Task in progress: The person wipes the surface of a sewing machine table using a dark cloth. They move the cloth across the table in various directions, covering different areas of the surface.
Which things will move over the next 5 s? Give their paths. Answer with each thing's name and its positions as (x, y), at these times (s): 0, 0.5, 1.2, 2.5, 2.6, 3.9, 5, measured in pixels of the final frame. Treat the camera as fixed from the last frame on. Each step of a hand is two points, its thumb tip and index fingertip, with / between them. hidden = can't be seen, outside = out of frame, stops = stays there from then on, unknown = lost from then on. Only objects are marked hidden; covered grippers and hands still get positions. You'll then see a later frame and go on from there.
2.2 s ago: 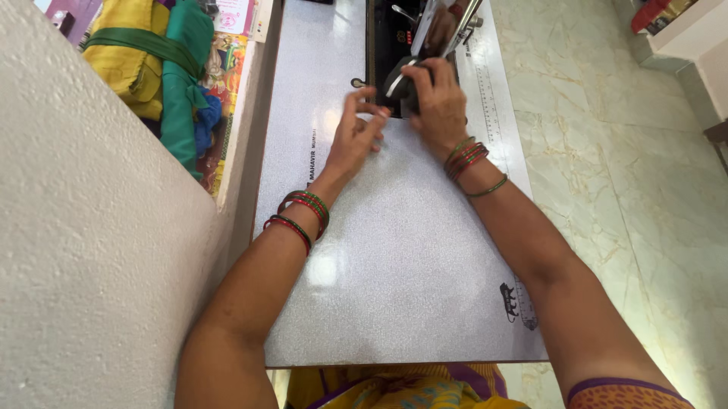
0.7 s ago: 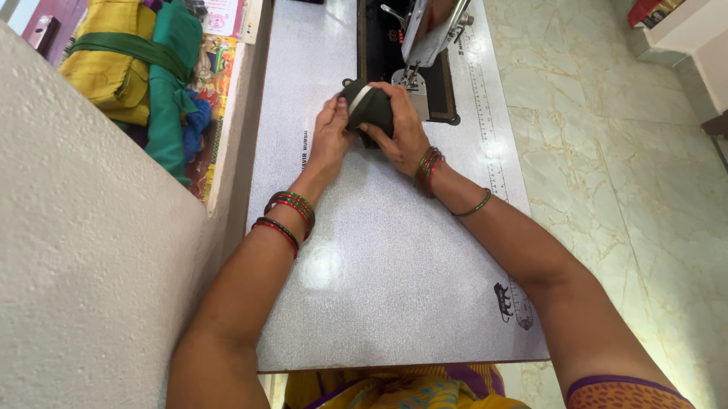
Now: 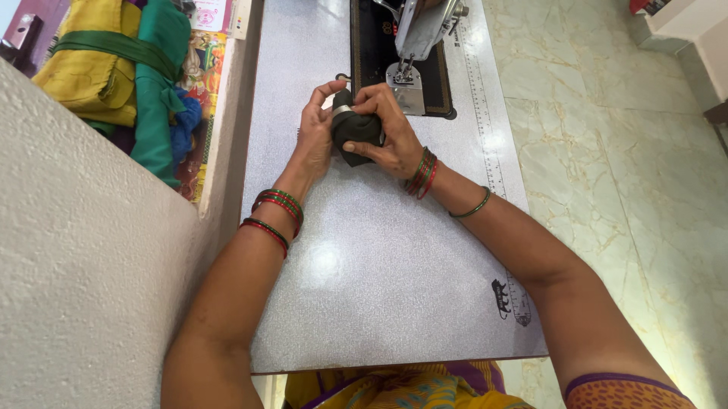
dark cloth with white edge: (355, 130) (366, 110) (429, 68) (429, 68) (432, 62) (405, 57) (440, 92)
left hand: (342, 110)/(342, 84) (348, 112)/(319, 74) (362, 114)/(338, 77) (365, 116)/(343, 79) stops
right hand: (342, 150)/(355, 114) (356, 124)/(371, 100) (423, 77)/(429, 51) (428, 82)/(425, 55) (430, 73)/(432, 46) (405, 78)/(400, 41) (453, 105)/(441, 95)

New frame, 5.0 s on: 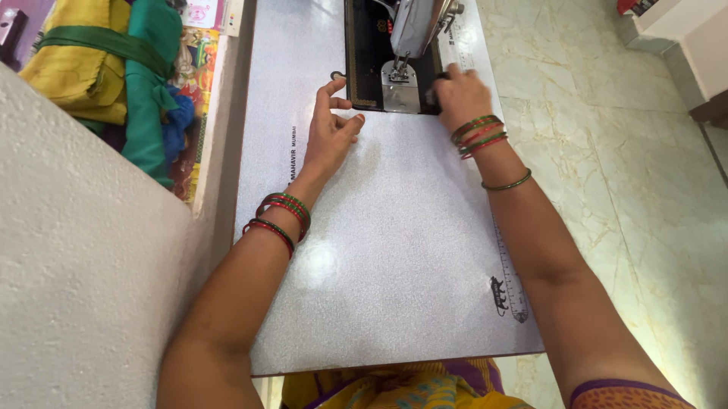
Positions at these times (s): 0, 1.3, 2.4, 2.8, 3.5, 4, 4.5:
dark cloth with white edge: (439, 91) (412, 101) (445, 57) (447, 52) (449, 204) (452, 71) hidden
right hand: (452, 104)/(440, 94) (425, 126)/(408, 98) (454, 82)/(437, 64) (454, 83)/(432, 58) (456, 232)/(425, 205) (462, 93)/(439, 72) (424, 37)/(417, 32)

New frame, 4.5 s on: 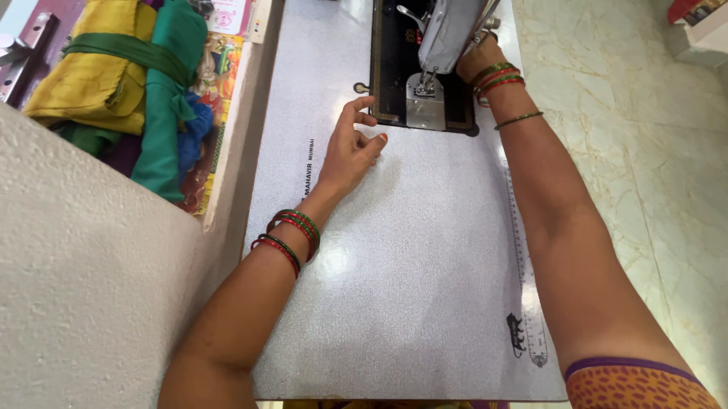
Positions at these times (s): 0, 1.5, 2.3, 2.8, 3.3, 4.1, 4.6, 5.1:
dark cloth with white edge: hidden (338, 69) (367, 36) (371, 166) (322, 101) (316, 12) outside (390, 8)
left hand: (385, 137)/(372, 100) (307, 106)/(304, 93) (310, 107)/(313, 97) (298, 104)/(300, 93) (281, 104)/(283, 90) (301, 102)/(301, 97) (298, 100)/(301, 95) (310, 98)/(306, 93)
right hand: (455, 47)/(448, 42) (342, 97)/(323, 77) (383, 71)/(355, 41) (377, 202)/(347, 179) (300, 139)/(291, 113) (307, 30)/(297, 14) (376, 20)/outside (342, 31)/(380, 4)

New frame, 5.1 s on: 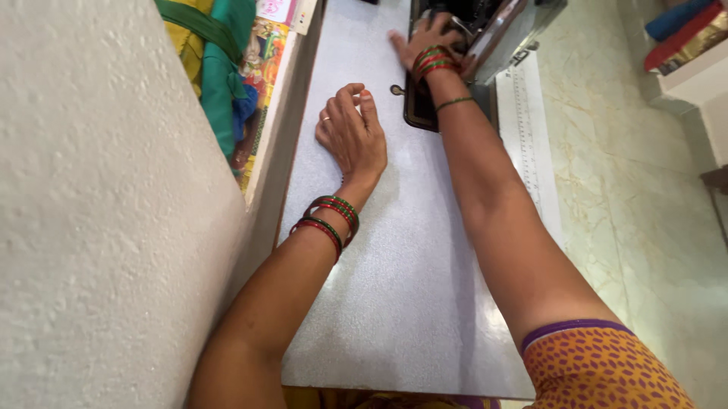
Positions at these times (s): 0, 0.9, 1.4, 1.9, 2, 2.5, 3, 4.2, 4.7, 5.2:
dark cloth with white edge: (438, 23) (507, 151) (519, 79) (448, 17) (453, 20) (506, 45) (550, 67) (529, 148) (397, 131) (341, 34)
left hand: (367, 95)/(360, 89) (370, 96)/(367, 92) (377, 102)/(372, 96) (378, 101)/(373, 97) (377, 102)/(373, 97) (379, 102)/(375, 99) (380, 104)/(376, 100) (377, 99)/(377, 98) (349, 89)/(330, 72) (344, 82)/(319, 75)
right hand: (389, 34)/(428, 17) (467, 186)/(483, 145) (482, 90)/(478, 74) (450, 35)/(448, 9) (454, 38)/(454, 11) (481, 60)/(484, 35) (507, 67)/(519, 40) (518, 173)/(509, 147) (395, 164)/(378, 138) (334, 65)/(323, 40)

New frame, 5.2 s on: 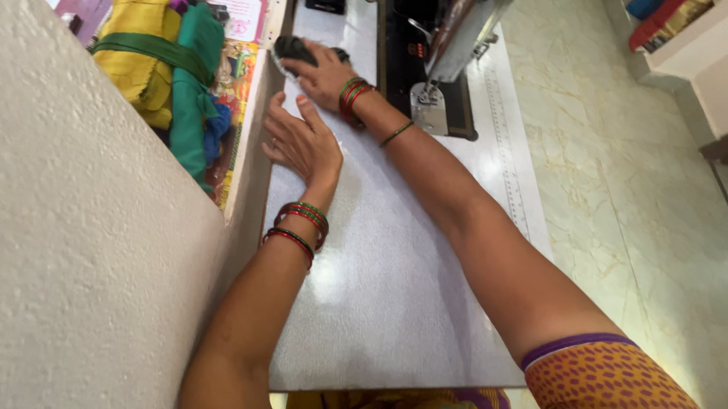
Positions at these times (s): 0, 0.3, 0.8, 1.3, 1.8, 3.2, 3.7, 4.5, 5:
dark cloth with white edge: (300, 53) (329, 15) (388, 12) (376, 114) (467, 111) (488, 71) (499, 184) (336, 139) (303, 161)
left hand: (303, 97)/(280, 94) (308, 98)/(285, 94) (311, 97)/(288, 94) (322, 103)/(305, 98) (381, 138)/(368, 119) (379, 152)/(371, 122) (351, 154)/(317, 121) (343, 292)/(302, 245) (335, 299)/(293, 255)
right hand: (298, 83)/(284, 61) (324, 39)/(315, 18) (369, 33)/(374, 13) (374, 145)/(362, 117) (454, 135)/(447, 110) (476, 92)/(473, 71) (485, 209)/(480, 183) (328, 168)/(318, 141) (303, 191)/(285, 167)

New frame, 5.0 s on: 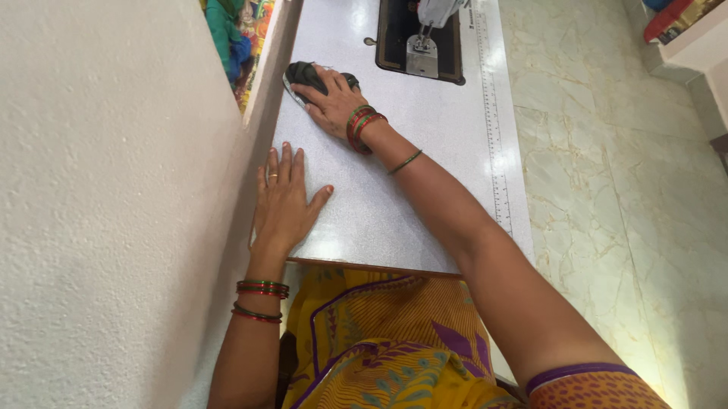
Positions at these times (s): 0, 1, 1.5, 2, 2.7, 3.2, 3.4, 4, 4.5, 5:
dark cloth with white edge: (309, 81) (482, 96) (322, 120) (320, 58) (278, 207) (312, 216) (331, 166) (347, 61) (415, 72) (387, 154)
left hand: (331, 187)/(296, 150) (326, 186)/(295, 148) (325, 187)/(292, 146) (236, 157)/(247, 131) (205, 202)/(234, 160) (223, 202)/(258, 156) (250, 184)/(270, 155) (279, 172)/(297, 162) (287, 170)/(302, 161) (308, 177)/(309, 162)
right hand: (308, 108)/(294, 86) (468, 118)/(466, 95) (324, 151)/(306, 130) (316, 85)/(305, 64) (290, 249)/(265, 227) (328, 260)/(300, 241) (336, 200)/(317, 180) (343, 89)/(333, 69) (405, 98)/(399, 77) (386, 189)/(371, 167)

